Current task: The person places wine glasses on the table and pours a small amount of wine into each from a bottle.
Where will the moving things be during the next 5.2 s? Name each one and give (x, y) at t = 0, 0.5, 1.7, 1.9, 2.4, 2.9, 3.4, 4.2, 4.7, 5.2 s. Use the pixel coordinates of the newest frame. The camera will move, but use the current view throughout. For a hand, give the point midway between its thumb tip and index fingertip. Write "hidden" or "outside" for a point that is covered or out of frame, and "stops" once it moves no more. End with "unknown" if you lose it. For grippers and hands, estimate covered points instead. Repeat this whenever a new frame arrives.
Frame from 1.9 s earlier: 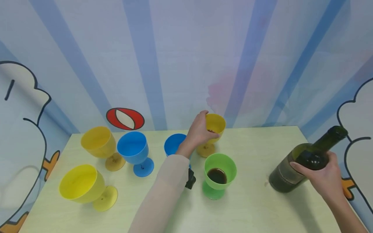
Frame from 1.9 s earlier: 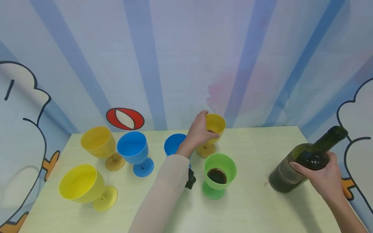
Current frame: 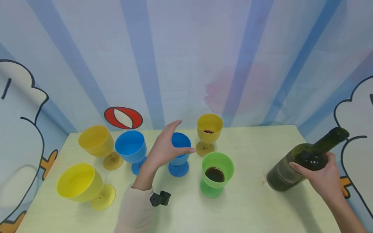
dark green wine bottle: (301, 164) (302, 164) (301, 164) (301, 164) (301, 164) (301, 163) (297, 161) (288, 160) (284, 155) (269, 142)
blue plastic goblet: (179, 150) (179, 150) (177, 151) (177, 151) (178, 152) (178, 149) (181, 147) (183, 148) stops
left hand: (187, 133) (179, 139) (176, 142) (176, 142) (176, 143) (177, 141) (180, 139) (183, 139) (183, 139) (185, 137)
right hand: (298, 153) (298, 154) (298, 153) (298, 154) (298, 154) (298, 153) (292, 151) (280, 152) (274, 148) (261, 142)

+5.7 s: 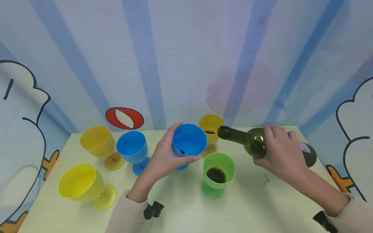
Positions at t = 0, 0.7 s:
right hand: (254, 143) (247, 136)

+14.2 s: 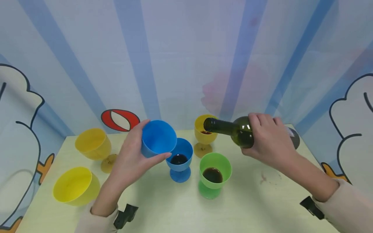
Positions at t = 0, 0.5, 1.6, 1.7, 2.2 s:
dark green wine bottle: (254, 133) (244, 135) (241, 130) (241, 129) (243, 126)
blue plastic goblet: (157, 142) (162, 139) (164, 141) stops
left hand: (160, 134) (167, 134) stops
right hand: (242, 132) (227, 135) (218, 130) (218, 129) (217, 125)

